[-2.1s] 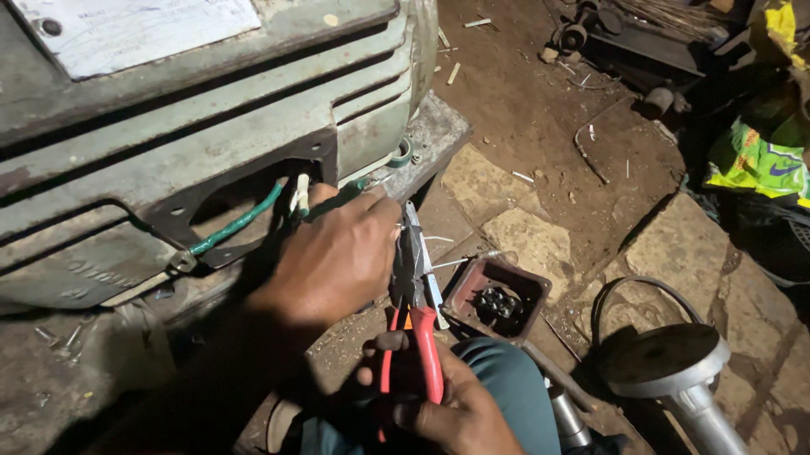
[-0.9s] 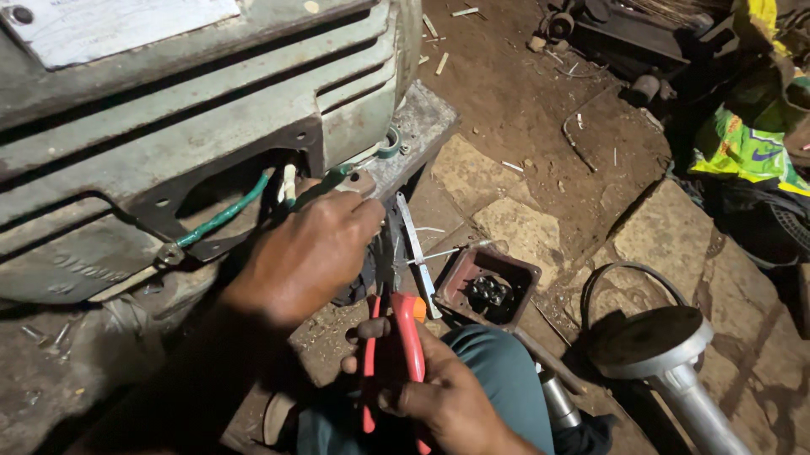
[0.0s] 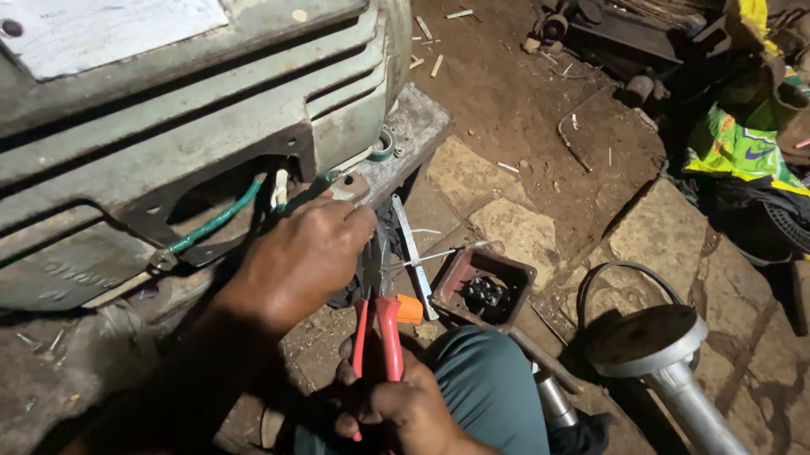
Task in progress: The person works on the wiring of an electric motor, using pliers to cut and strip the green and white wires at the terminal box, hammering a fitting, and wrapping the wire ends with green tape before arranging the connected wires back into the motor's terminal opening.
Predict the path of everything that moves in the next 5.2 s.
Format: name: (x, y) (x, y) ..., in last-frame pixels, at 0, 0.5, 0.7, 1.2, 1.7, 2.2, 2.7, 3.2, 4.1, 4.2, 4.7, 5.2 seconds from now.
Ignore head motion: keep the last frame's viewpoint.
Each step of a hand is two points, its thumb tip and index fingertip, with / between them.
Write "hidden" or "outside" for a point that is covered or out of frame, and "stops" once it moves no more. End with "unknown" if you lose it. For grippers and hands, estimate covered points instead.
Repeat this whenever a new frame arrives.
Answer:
red-handled pliers: (376, 303) (379, 305) (390, 317) (402, 315) (474, 251) (485, 206) (483, 202) (480, 202) (470, 282) (440, 285) (421, 259) (417, 240)
white wire with ring terminal: hidden (369, 229) (379, 220) (375, 208) (385, 220) (395, 221) (396, 221) (394, 215) (390, 206) (387, 204) stops
green wire with ring terminal: (314, 190) (314, 190) (301, 180) (276, 175) (339, 181) (339, 181) (339, 181) (339, 181) (292, 172) (278, 173) (254, 142) (259, 138)
left hand: (346, 228)/(353, 225) (339, 232)/(358, 218) (350, 219)/(366, 218) (365, 212)/(367, 214) (367, 224)/(370, 233) (363, 231)/(389, 225) (370, 226)/(388, 216) (371, 237)/(387, 223) (384, 209)/(390, 210) (383, 208)/(391, 200) (384, 193)/(385, 176) (380, 207)/(388, 206)
right hand: (376, 412)/(348, 352) (380, 400)/(368, 326) (394, 413)/(375, 331) (398, 391)/(391, 321) (518, 302)/(485, 259) (543, 232)/(510, 199) (556, 216)/(512, 193) (554, 218)/(518, 196) (456, 348)/(452, 293) (437, 346)/(431, 291) (426, 294)/(409, 249) (421, 274)/(412, 231)

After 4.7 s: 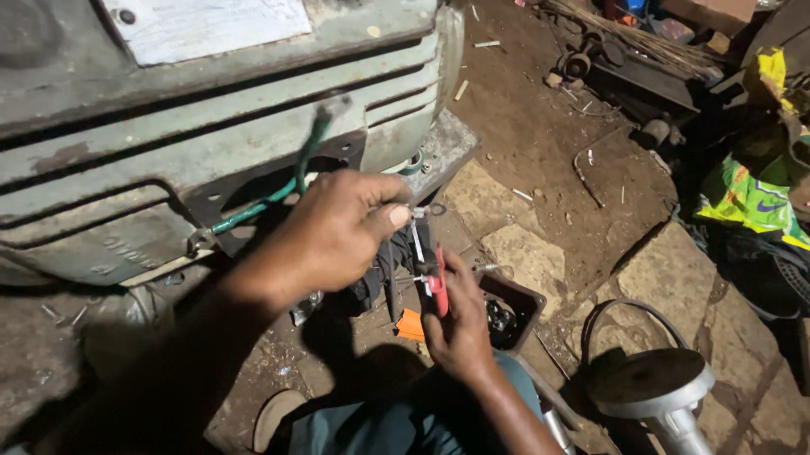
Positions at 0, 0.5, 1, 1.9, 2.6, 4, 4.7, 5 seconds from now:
red-handled pliers: (435, 276) (433, 257) (433, 255) (436, 246) (436, 237) (436, 251) stops
green wire with ring terminal: (310, 145) (310, 143) (316, 146) (290, 124) (300, 131) (359, 165) stops
left hand: (414, 207)/(415, 191) (408, 220)/(413, 220) (408, 215)/(411, 210) (404, 212)/(409, 201) (407, 217)/(415, 210) (417, 212)/(417, 216) stops
right hand: (436, 311)/(425, 265) (433, 291)/(429, 248) (430, 282)/(426, 240) (435, 276)/(434, 231) (437, 257)/(432, 224) (409, 316)/(417, 259) (417, 311)/(417, 255) (419, 313)/(421, 258)

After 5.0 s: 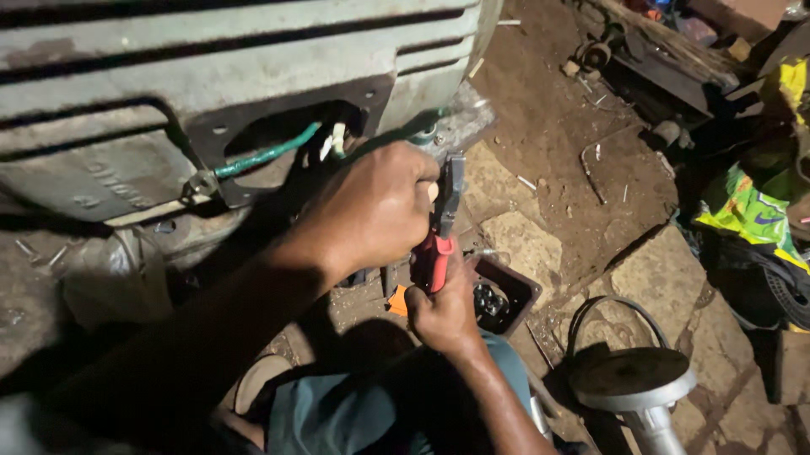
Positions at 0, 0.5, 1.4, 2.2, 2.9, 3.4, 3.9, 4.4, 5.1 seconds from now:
red-handled pliers: (443, 233) (454, 248) (437, 236) (439, 238) (442, 261) (438, 248) (440, 241) (421, 229) (415, 252)
white wire with ring terminal: (434, 177) (432, 181) hidden hidden (442, 180) (438, 182) (397, 177) (382, 169) (372, 181)
green wire with ring terminal: (395, 134) (351, 121) (384, 134) (384, 134) (384, 134) (384, 134) (384, 134) (384, 134) hidden
left hand: (421, 191)/(426, 191) (421, 187)/(418, 185) (421, 196)/(415, 205) (417, 210)/(412, 216) (425, 183)/(429, 184) (421, 191)/(424, 200) (480, 271)/(423, 207) (444, 250)/(421, 257) (438, 283)/(392, 224)
right hand: (417, 289)/(424, 233) (411, 318)/(414, 254) (392, 288)/(408, 235) (403, 295)/(436, 230) (407, 308)/(425, 257) (416, 295)/(428, 247) (408, 276)/(447, 250) (383, 277)/(392, 266) (402, 298)/(397, 271)

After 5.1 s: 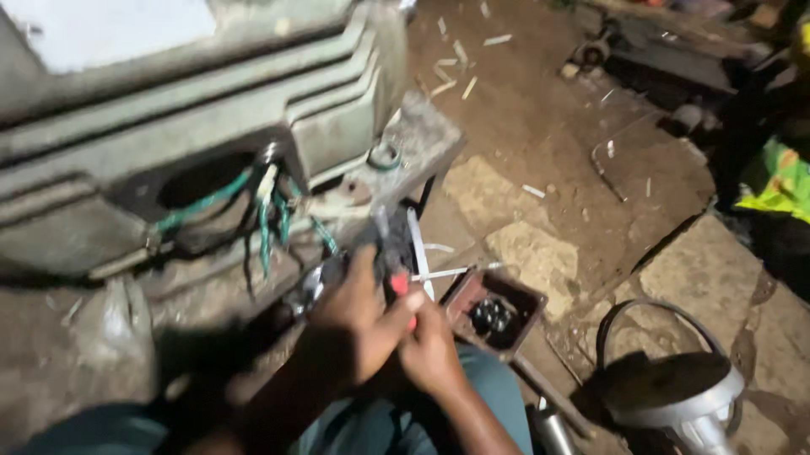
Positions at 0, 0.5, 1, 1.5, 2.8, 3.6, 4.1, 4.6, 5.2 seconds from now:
red-handled pliers: (396, 272) (473, 224) (426, 130) (435, 142) stops
white wire with ring terminal: (342, 211) (347, 229) (340, 235) (322, 206) (313, 219) (315, 204) (355, 222) (350, 234) (320, 216)
left hand: (413, 299)/(370, 247) (328, 227)/(346, 237) (337, 218)/(359, 220) (287, 165)/(314, 182) (291, 214)/(273, 191) (327, 258)/(344, 210) (327, 222)/(351, 202) (330, 240)/(350, 220) (338, 304)/(344, 262)
right hand: (400, 318)/(393, 292) (463, 266)/(465, 251) (424, 152)/(428, 149) (354, 221)/(350, 214) (322, 244)/(328, 226) (378, 227)/(369, 234) (389, 231)/(387, 238) (390, 232)/(392, 245) (383, 174)/(390, 152)

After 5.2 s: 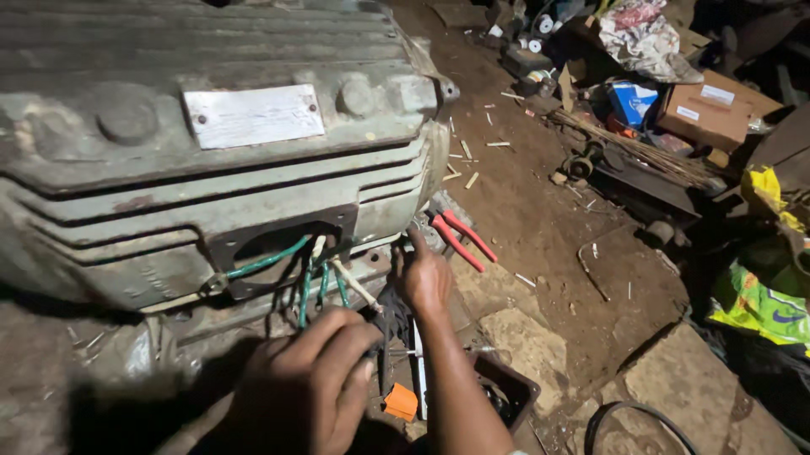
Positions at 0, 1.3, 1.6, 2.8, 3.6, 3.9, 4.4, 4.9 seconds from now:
green tape roll: (408, 243) (387, 361) (381, 378) (395, 284) (420, 294) (412, 265) (420, 282) (413, 253)
white wire with ring terminal: (359, 288) (359, 288) (359, 288) (398, 276) (384, 281) (385, 272) (391, 275) (398, 279)
left hand: (365, 372)/(376, 333) (360, 357)/(359, 345) (355, 355)/(359, 329) (388, 277)/(396, 259) (378, 285)/(391, 279) (382, 280)/(383, 261) (390, 288)/(394, 276) (397, 282)/(392, 273)
right hand: (398, 251)/(406, 233) (389, 398)/(391, 379) (372, 413)/(388, 394) (388, 305)/(394, 288) (435, 343)/(451, 287) (398, 295)/(451, 251) (446, 343)/(455, 274) (409, 294)/(444, 239)

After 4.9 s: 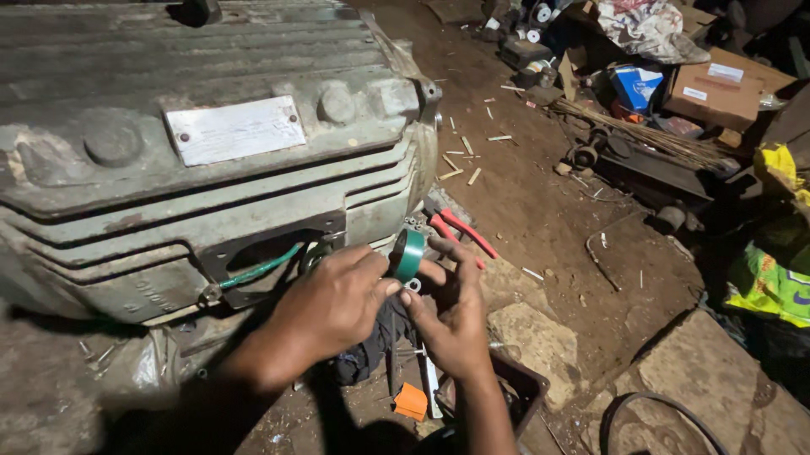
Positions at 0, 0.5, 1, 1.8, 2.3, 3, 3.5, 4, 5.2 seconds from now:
green tape roll: (406, 255) (401, 270) (400, 292) (390, 285) (380, 308) (394, 284) (370, 305) (384, 269) hidden
white wire with ring terminal: (395, 282) (387, 272) (377, 275) (363, 278) (367, 269) (368, 271) (369, 272) hidden hidden
left hand: (393, 284)/(388, 276) (380, 277)/(379, 267) (372, 297)/(396, 274) (374, 301)/(365, 285) (375, 290)/(376, 296) (372, 286)/(365, 271) (381, 299)/(372, 293) (397, 286)/(381, 265) (378, 271)/(361, 244)
right hand: (406, 296)/(438, 239) (396, 293)/(423, 271) (431, 326)/(442, 282) (402, 296)/(395, 320) (414, 288)/(415, 311) (402, 309)/(403, 327) (415, 297)/(410, 318) (393, 316)/(389, 325) (384, 321)/(387, 329)

